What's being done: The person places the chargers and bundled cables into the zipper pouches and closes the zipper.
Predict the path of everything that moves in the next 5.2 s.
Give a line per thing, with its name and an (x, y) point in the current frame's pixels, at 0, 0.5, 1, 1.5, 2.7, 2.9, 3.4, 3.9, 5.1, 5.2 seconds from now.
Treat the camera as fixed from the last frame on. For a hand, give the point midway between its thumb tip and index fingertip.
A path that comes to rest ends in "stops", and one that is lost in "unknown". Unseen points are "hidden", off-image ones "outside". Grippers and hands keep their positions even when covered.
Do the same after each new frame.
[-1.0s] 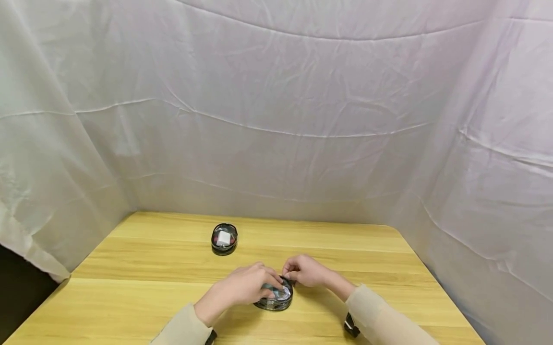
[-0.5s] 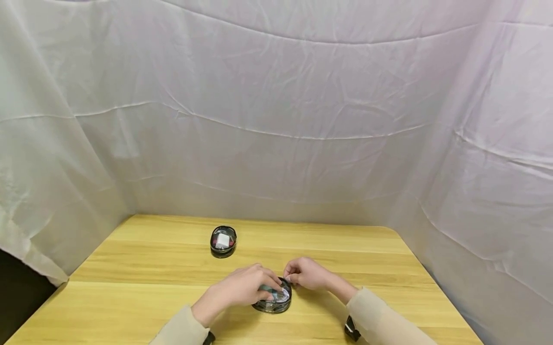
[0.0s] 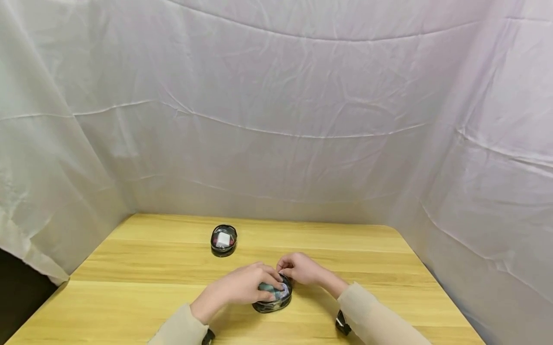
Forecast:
right hand: (281, 274) (283, 275) (290, 279) (289, 276) (290, 275) (292, 277) (288, 273) stops

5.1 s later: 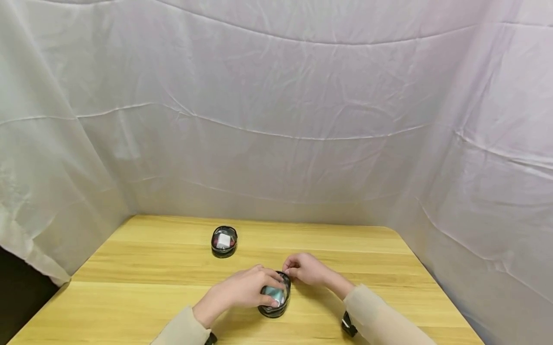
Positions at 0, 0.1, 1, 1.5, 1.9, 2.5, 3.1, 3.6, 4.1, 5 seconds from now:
clear black-trimmed zipper pouch with teal charger: (274, 295) (275, 295) (275, 295) (275, 295) (277, 294) (277, 293) (276, 293) (276, 293) (276, 293) (272, 273)
left hand: (283, 298) (283, 298) (284, 300) (283, 300) (284, 297) (284, 297) (284, 297) (284, 294) (275, 286) (271, 275)
right hand: (286, 273) (284, 272) (286, 274) (290, 278) (287, 273) (289, 276) (292, 282) (290, 278) (287, 288) (280, 271)

